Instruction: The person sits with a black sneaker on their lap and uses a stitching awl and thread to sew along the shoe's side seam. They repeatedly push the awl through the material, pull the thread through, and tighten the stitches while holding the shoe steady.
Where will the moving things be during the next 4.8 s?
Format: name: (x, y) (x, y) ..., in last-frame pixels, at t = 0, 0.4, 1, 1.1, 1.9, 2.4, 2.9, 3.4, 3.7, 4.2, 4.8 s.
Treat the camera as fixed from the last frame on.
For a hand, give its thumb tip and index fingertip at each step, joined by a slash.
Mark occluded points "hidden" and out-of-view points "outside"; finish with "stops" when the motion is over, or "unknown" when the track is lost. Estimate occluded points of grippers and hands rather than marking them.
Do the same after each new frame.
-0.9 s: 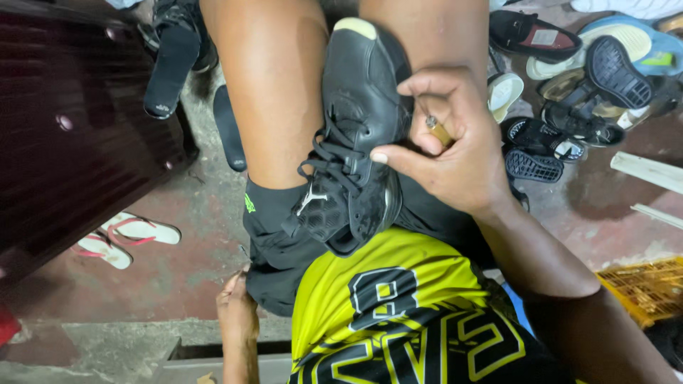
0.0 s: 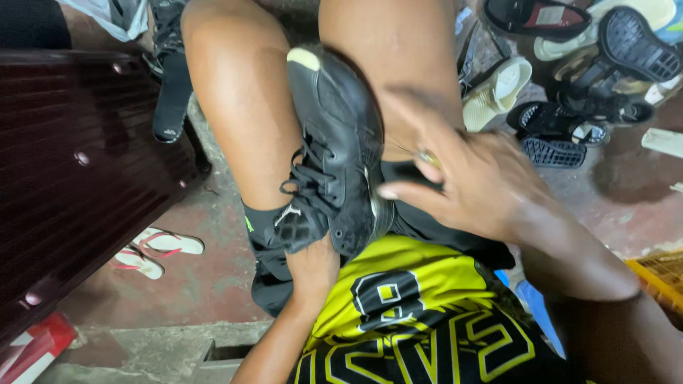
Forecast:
black sneaker with cream toe tip: (335, 155) (331, 160) (335, 156) (337, 156) (337, 169) (340, 151) (337, 152) (334, 146) (333, 143) (322, 156) (317, 161)
brass stitching awl: (429, 159) (414, 149) (407, 132) hidden hidden hidden hidden (374, 131) (363, 133) (331, 148) (317, 155)
thin black thread: hidden (351, 131) (348, 125) (341, 124) (353, 116) (360, 111) (400, 116) (339, 121) (334, 122) (298, 135) (298, 135)
left hand: (328, 228)/(328, 206) (320, 240)/(325, 217) (337, 237)/(343, 213) (334, 240)/(340, 210) (339, 253)/(348, 237) (302, 228)/(324, 168) (276, 230)/(307, 150) (273, 232)/(311, 152) (271, 232)/(313, 150) (246, 231)/(307, 154) (235, 233)/(298, 159)
right hand: (394, 193)/(396, 95) (380, 161)/(394, 144) (414, 121)/(415, 135) (374, 132)/(386, 142) (299, 77)/(325, 90) (409, 36)/(402, 63) (467, 113)/(450, 92) (392, 143)/(371, 117) (396, 140)/(370, 116) (369, 157)/(339, 139) (366, 160)/(327, 142)

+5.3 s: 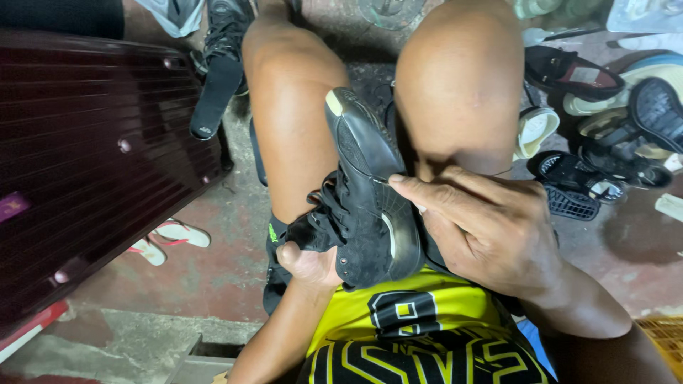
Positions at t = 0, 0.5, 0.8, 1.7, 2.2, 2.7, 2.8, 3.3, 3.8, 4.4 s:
black sneaker with cream toe tip: (368, 192) (384, 176) (383, 174) (382, 172) (373, 174) (390, 187) (390, 187) (390, 187) (426, 210) (430, 239)
brass stitching awl: (386, 182) (421, 160) (420, 161) (397, 157) (440, 176) (487, 198) (490, 201) (501, 200) (529, 209) hidden
left hand: (288, 252)/(346, 177) (387, 260)/(389, 209) (400, 260)/(395, 187) (411, 244)/(412, 231) (380, 270)/(387, 240) (254, 249)/(243, 239) (299, 265)/(272, 236) (277, 300)/(281, 299) (408, 250)/(414, 242) (439, 268)/(453, 251)
right hand: (426, 197)/(402, 176) (470, 195)/(440, 157) (474, 213)/(443, 160) (447, 188)/(434, 173) (433, 176)/(440, 166) (459, 195)/(461, 177) (462, 197)/(464, 180) (469, 197)/(465, 180) (536, 212)/(514, 200) (554, 197)/(554, 198)

